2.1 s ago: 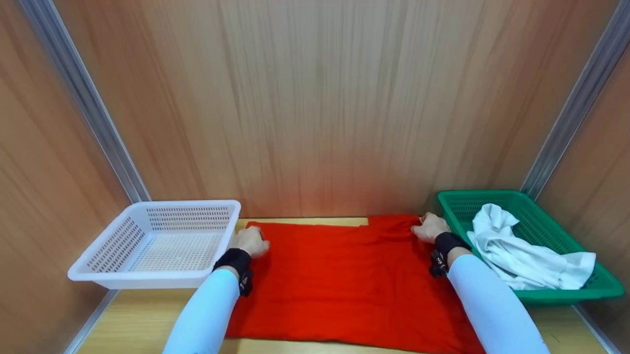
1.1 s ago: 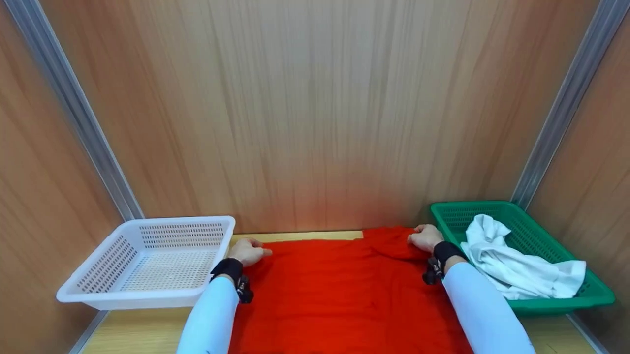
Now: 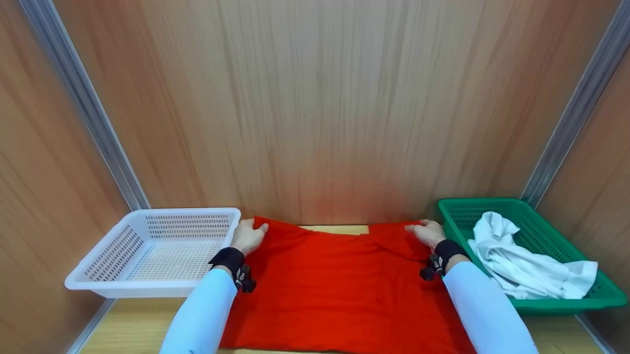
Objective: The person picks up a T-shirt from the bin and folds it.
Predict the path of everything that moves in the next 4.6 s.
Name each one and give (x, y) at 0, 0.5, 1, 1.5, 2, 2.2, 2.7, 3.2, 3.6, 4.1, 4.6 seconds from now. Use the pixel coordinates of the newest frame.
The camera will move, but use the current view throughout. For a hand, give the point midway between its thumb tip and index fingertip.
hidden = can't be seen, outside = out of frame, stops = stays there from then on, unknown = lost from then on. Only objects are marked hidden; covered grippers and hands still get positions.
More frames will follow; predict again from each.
red T-shirt: (345, 290) (344, 290) (343, 288) (345, 291) (346, 291) (345, 291) (345, 307) (346, 317) stops
left hand: (262, 228) (260, 221) (255, 219) (262, 220) (301, 299) (301, 308) unknown
right hand: (410, 227) (408, 222) (411, 217) (406, 220) (391, 297) (396, 308) (401, 329) (405, 324) (410, 245) (413, 251) (421, 225)

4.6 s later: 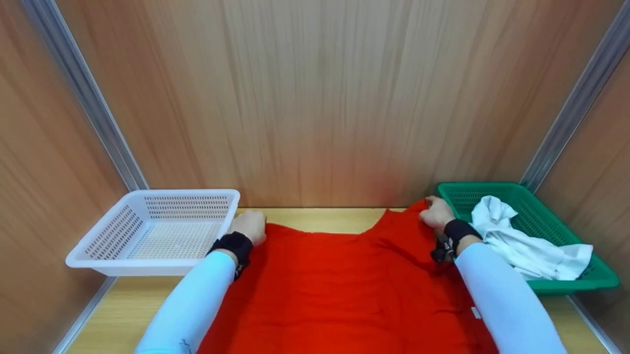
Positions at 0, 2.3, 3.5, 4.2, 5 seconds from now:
red T-shirt: (345, 295) (347, 319) stops
left hand: (254, 229) (221, 295) (222, 306) (219, 301) (232, 314)

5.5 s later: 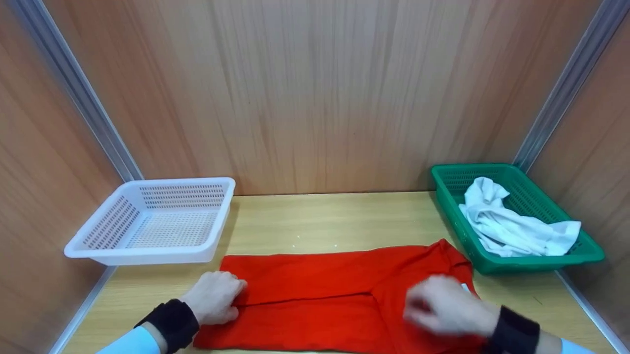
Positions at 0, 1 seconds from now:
left hand: (231, 302) (266, 288)
right hand: (405, 311) (401, 269)

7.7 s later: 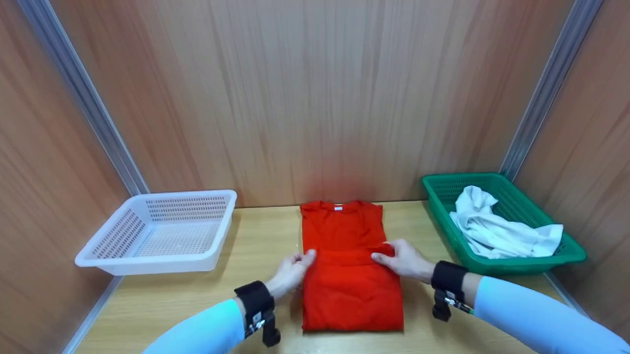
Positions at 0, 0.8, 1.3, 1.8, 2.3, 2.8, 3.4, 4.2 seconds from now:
red T-shirt: (349, 267) (345, 263) (345, 263) (345, 263) (345, 261) (350, 287) (349, 259) (347, 258)
left hand: (309, 261) (333, 274) (335, 299) (316, 307) (302, 307) (302, 334) (306, 235) (343, 246)
right hand: (368, 259) (346, 272) (349, 292) (366, 312) (378, 309) (393, 327) (372, 225) (339, 256)

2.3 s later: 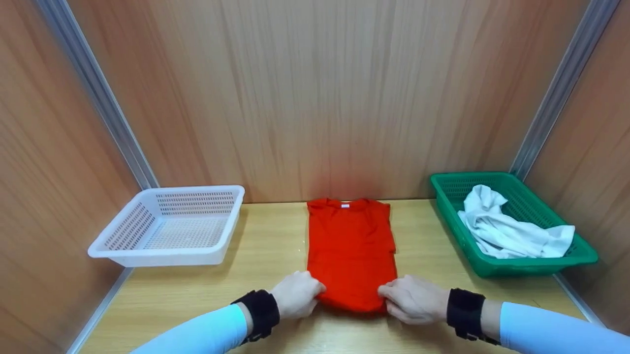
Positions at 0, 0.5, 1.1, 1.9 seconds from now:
red T-shirt: (351, 258) (357, 283) (355, 256) (354, 255)
left hand: (308, 302) (308, 328) (313, 231) (349, 243)
right hand: (384, 306) (398, 324) (379, 223) (346, 252)

